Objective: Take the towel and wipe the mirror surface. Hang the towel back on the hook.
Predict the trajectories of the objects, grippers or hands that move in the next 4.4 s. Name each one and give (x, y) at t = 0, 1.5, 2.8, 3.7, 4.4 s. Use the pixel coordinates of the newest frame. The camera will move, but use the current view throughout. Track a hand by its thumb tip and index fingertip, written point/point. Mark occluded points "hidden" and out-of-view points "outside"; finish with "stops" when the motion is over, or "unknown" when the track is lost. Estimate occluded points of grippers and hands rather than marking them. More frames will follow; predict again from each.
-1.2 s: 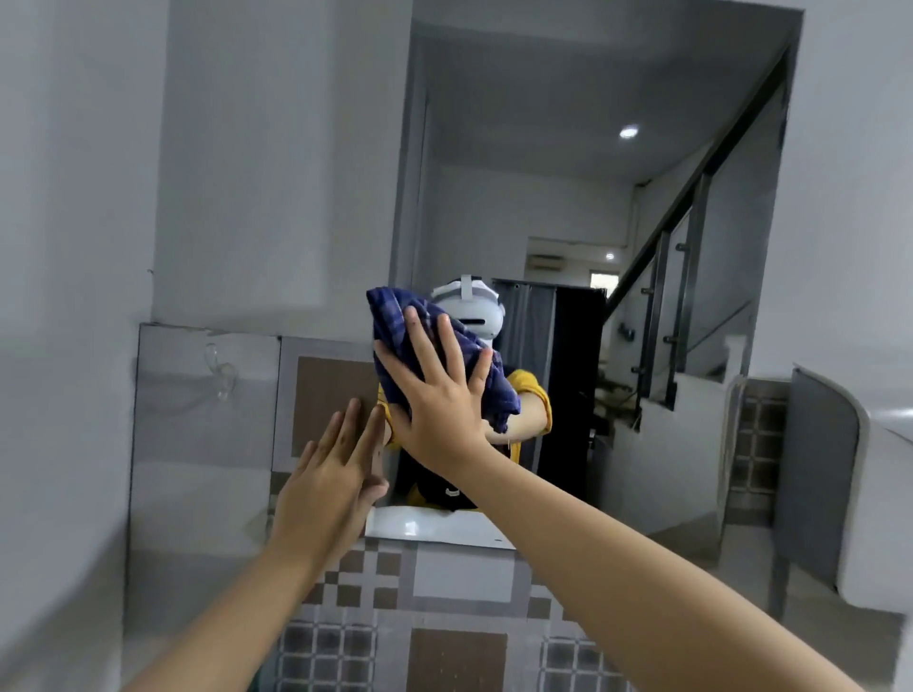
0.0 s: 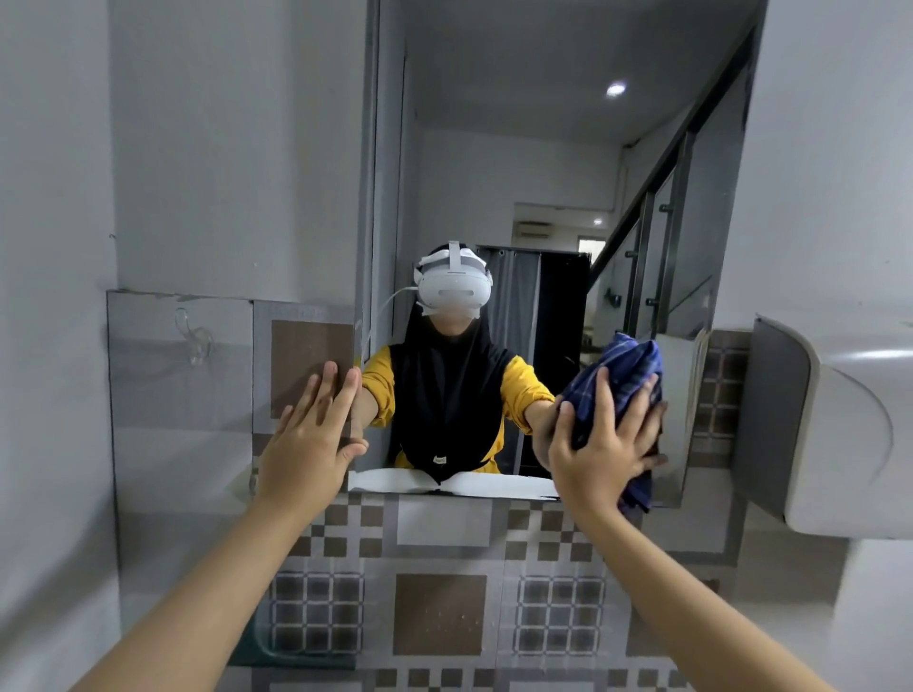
blue plaid towel: (613, 407) (648, 435) (260, 515) (167, 436) (176, 395)
left hand: (360, 448)/(352, 369) (358, 489)/(346, 434) (248, 448)/(272, 423) (114, 367)/(158, 353) (123, 349)/(161, 324)
right hand: (564, 405)/(596, 371) (605, 444)/(633, 409) (270, 491)/(294, 436) (212, 375)/(213, 353) (189, 325)/(202, 317)

